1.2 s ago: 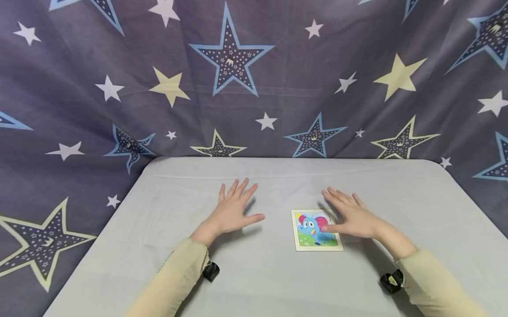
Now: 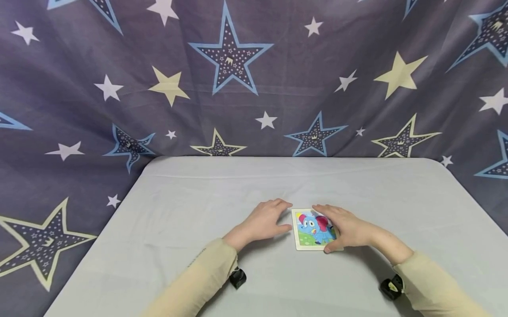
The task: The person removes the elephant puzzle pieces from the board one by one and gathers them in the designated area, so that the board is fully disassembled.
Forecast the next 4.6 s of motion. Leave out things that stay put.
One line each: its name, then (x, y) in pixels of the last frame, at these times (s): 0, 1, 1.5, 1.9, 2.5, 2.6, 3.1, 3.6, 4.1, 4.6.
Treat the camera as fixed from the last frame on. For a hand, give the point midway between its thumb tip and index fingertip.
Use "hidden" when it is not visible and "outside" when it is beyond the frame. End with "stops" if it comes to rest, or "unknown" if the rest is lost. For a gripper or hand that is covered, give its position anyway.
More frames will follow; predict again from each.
left hand: (287, 214) (294, 221) (294, 221) (295, 218) stops

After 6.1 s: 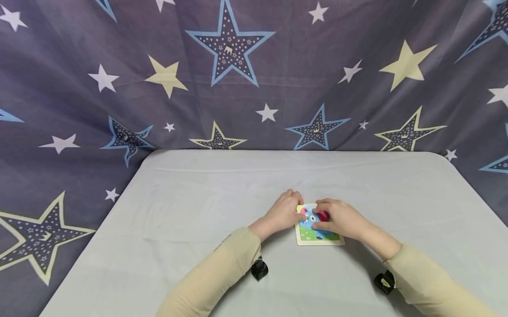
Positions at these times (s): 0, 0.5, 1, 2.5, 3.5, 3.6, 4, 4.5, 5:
yellow and pink corner puzzle piece: (302, 210) (303, 209) (304, 210) (303, 210) (301, 211) (300, 210) (292, 206) (283, 205) (272, 202)
left hand: (299, 211) (300, 211) (299, 211) (298, 211) (296, 210) (295, 209) (287, 205) (278, 205) (267, 202)

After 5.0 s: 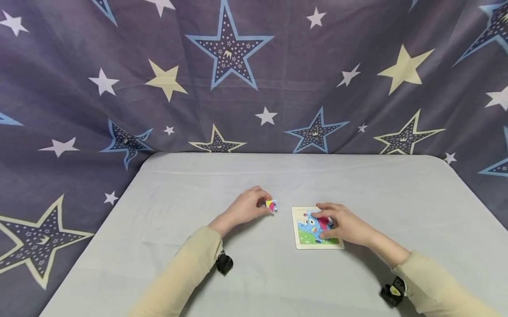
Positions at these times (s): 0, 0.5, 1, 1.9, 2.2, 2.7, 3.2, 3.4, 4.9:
yellow and pink corner puzzle piece: (271, 205) (258, 203) (245, 201) (237, 195) stops
left hand: (267, 205) (253, 202) (241, 200) (232, 194) (233, 194) (232, 193) (231, 193) (231, 193) (239, 197)

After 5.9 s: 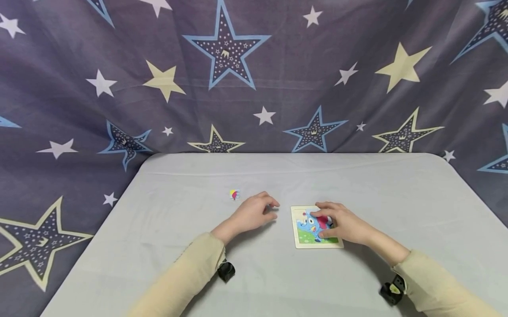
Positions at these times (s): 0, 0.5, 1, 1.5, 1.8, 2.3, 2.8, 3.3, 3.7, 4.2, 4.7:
left hand: (273, 210) (286, 216) (297, 222) stops

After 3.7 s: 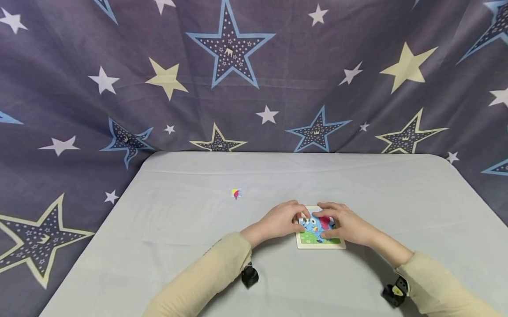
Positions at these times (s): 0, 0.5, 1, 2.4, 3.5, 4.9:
blue elephant trunk puzzle piece: (306, 224) (305, 223) (306, 224) (305, 223) (290, 210) (262, 193)
left hand: (302, 224) (301, 223) (301, 221) (298, 219) (282, 206) (254, 188)

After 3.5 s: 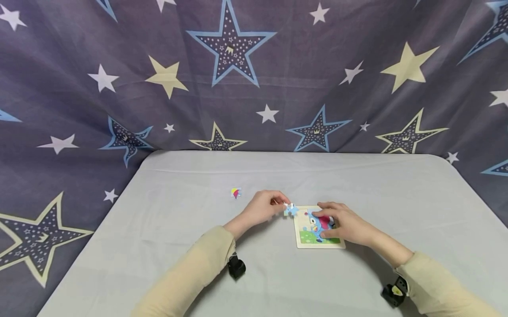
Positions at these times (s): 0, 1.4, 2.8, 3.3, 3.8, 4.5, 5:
blue elephant trunk puzzle piece: (291, 210) (262, 193) (256, 192) stops
left hand: (282, 205) (254, 187) (248, 187) (249, 187) (247, 188) (252, 184) (267, 194)

